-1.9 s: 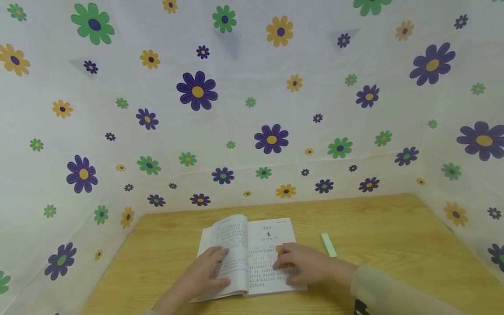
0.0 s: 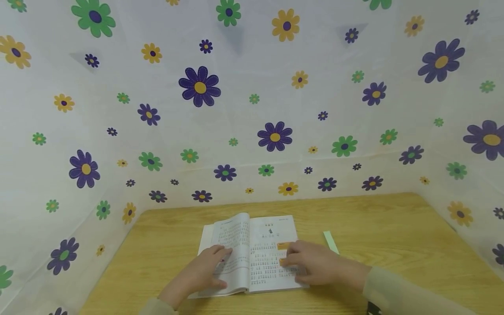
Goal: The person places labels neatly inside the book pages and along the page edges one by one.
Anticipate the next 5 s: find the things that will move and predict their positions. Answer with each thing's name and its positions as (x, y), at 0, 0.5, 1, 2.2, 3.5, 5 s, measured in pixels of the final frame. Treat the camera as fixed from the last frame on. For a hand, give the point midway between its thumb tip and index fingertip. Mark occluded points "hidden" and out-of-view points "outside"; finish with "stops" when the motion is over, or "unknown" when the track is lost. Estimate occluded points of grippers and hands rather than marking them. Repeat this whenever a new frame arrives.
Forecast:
right hand: (278, 265) (285, 263) (293, 259) (312, 241) (316, 240) (314, 229)

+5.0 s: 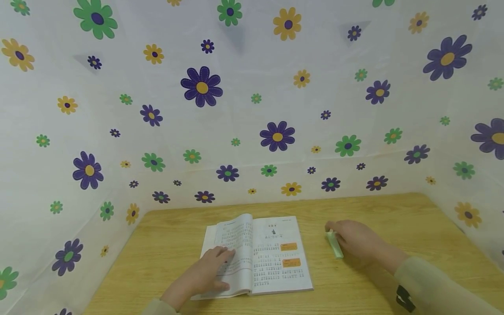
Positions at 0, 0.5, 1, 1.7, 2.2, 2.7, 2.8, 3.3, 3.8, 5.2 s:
right hand: (317, 229) (320, 234) (320, 237) (321, 239) (321, 237) (321, 236) (321, 235) (322, 235) (322, 234) (318, 227)

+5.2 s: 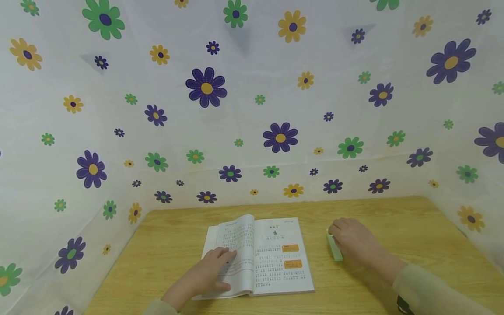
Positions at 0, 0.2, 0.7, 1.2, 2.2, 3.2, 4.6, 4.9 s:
light green sticky label: (332, 242) (332, 242) (331, 240) (328, 238) (319, 233) (311, 229) (300, 225) (298, 225)
right hand: (320, 229) (320, 228) (318, 227) (316, 228) (310, 228) (301, 223) (290, 220) (288, 221)

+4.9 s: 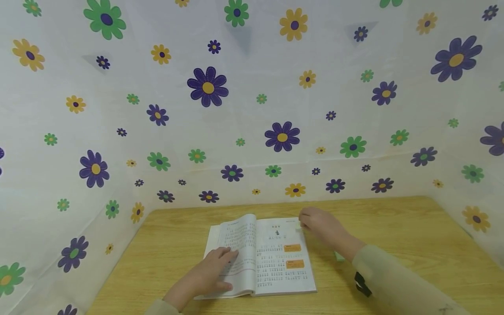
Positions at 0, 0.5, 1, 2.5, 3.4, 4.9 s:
right hand: (290, 220) (290, 222) (289, 223) (288, 225) (289, 226) (291, 237)

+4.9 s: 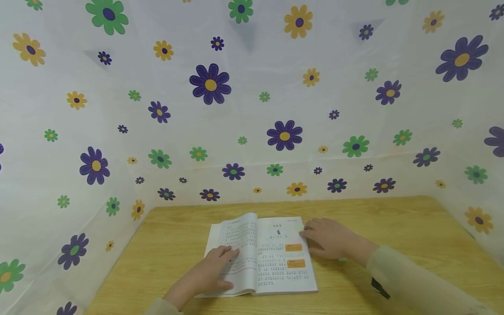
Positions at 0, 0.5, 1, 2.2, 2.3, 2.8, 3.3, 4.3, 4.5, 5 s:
right hand: (293, 236) (296, 238) (301, 241) (316, 241) (317, 240) (322, 240) (323, 240) stops

